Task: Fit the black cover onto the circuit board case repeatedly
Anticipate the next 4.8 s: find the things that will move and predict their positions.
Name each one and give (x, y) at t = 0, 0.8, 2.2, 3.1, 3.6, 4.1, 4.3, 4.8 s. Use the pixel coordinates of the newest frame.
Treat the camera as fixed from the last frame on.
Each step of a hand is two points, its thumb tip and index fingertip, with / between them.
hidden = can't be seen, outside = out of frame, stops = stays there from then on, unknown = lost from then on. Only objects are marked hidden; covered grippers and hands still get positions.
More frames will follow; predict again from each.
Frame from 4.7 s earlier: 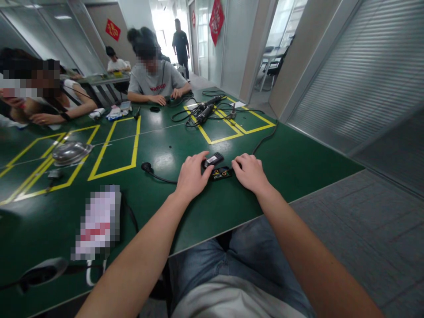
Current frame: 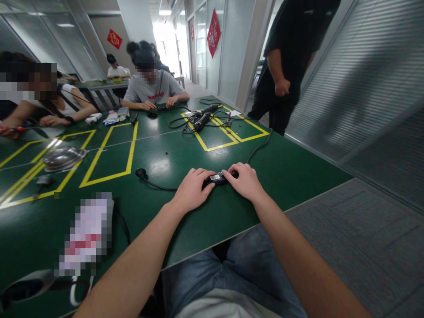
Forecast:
black cover with white label: (215, 178) (200, 170) (199, 170) (199, 169) (215, 180) (214, 179) (211, 171) (200, 169)
left hand: (212, 184)/(216, 176) (200, 174)/(198, 181) (203, 176)/(198, 187) (197, 175)/(195, 166) (213, 186)/(217, 175) (212, 186)/(215, 175) (206, 177)/(206, 168) (201, 174)/(197, 181)

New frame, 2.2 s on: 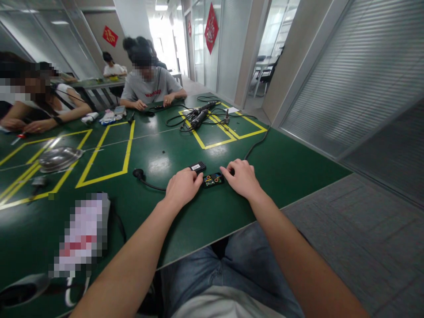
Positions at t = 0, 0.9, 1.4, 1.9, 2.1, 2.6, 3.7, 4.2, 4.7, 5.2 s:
black cover with white label: (197, 168) (197, 168) (212, 178) (211, 177) (208, 169) (197, 167) (197, 168) (212, 178) (212, 179) (209, 174)
left hand: (201, 174)/(196, 186) (194, 173)/(193, 164) (210, 184)/(214, 173) (210, 184)/(212, 173) (203, 175)/(204, 166) (198, 173)/(195, 180) (195, 173)/(195, 163) (210, 183)/(214, 176) (210, 185)/(213, 176) (205, 178)/(205, 165)

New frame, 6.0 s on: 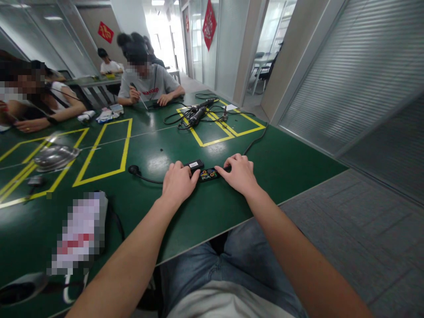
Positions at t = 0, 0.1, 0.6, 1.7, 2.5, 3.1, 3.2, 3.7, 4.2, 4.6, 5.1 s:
black cover with white label: (194, 165) (194, 165) (194, 165) (194, 165) (210, 172) (209, 174) (209, 174) (209, 175) (193, 166) stops
left hand: (197, 170)/(191, 178) (197, 168)/(191, 177) (197, 169)/(192, 179) (196, 168)/(193, 162) (207, 176)/(211, 171) (206, 180)/(208, 168) (206, 181)/(208, 168) (207, 180)/(209, 170) (190, 170)/(189, 170) (199, 171)/(195, 182) (200, 171)/(195, 183)

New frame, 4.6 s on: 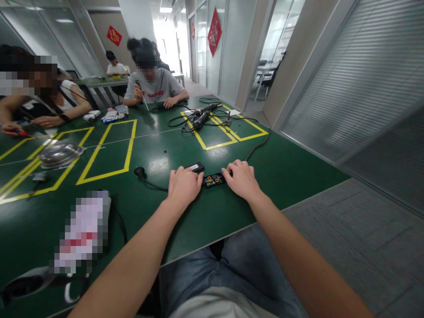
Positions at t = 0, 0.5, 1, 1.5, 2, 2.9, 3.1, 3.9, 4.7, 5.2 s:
black cover with white label: (195, 168) (195, 168) (198, 165) (213, 179) (202, 165) (198, 168) (198, 168) (198, 168) (214, 177) (214, 178)
left hand: (202, 174)/(197, 185) (203, 174)/(197, 185) (198, 170)/(197, 162) (213, 185)/(219, 175) (200, 170)/(199, 160) (203, 171)/(198, 181) (204, 174)/(197, 183) (197, 172)/(197, 165) (211, 184)/(217, 175) (213, 184)/(218, 176)

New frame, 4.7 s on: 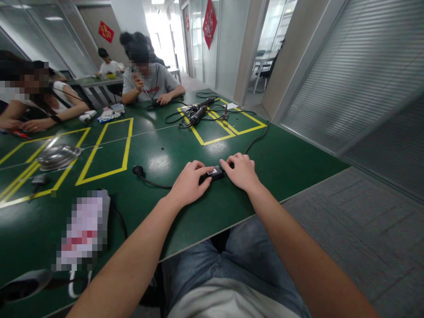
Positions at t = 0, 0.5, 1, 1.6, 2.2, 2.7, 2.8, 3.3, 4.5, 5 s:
black cover with white label: (212, 172) (212, 174) (212, 173) (195, 164) (196, 164) (196, 167) (195, 165) (211, 172) (198, 163) (198, 164)
left hand: (209, 179)/(214, 170) (211, 180)/(215, 171) (210, 179)/(215, 170) (194, 167)/(192, 169) (202, 170)/(198, 176) (198, 170)/(196, 166) (196, 170)/(194, 162) (207, 177)/(212, 167) (196, 169)/(196, 161) (202, 172)/(197, 179)

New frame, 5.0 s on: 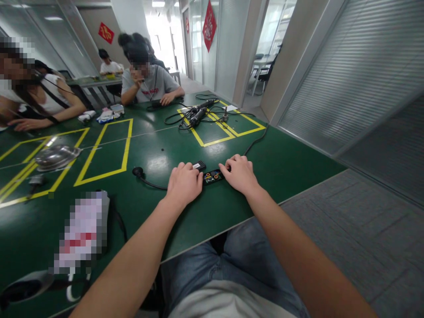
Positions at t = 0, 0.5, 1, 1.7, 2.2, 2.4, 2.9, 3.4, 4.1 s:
black cover with white label: (197, 166) (197, 166) (197, 166) (212, 175) (213, 175) (209, 169) (198, 165) stops
left hand: (201, 173)/(197, 180) (201, 172)/(197, 178) (196, 171)/(195, 163) (210, 183)/(214, 172) (212, 182)/(215, 173) (206, 173)/(208, 165) (201, 172)/(198, 178) (204, 173)/(199, 181) (197, 171)/(199, 163)

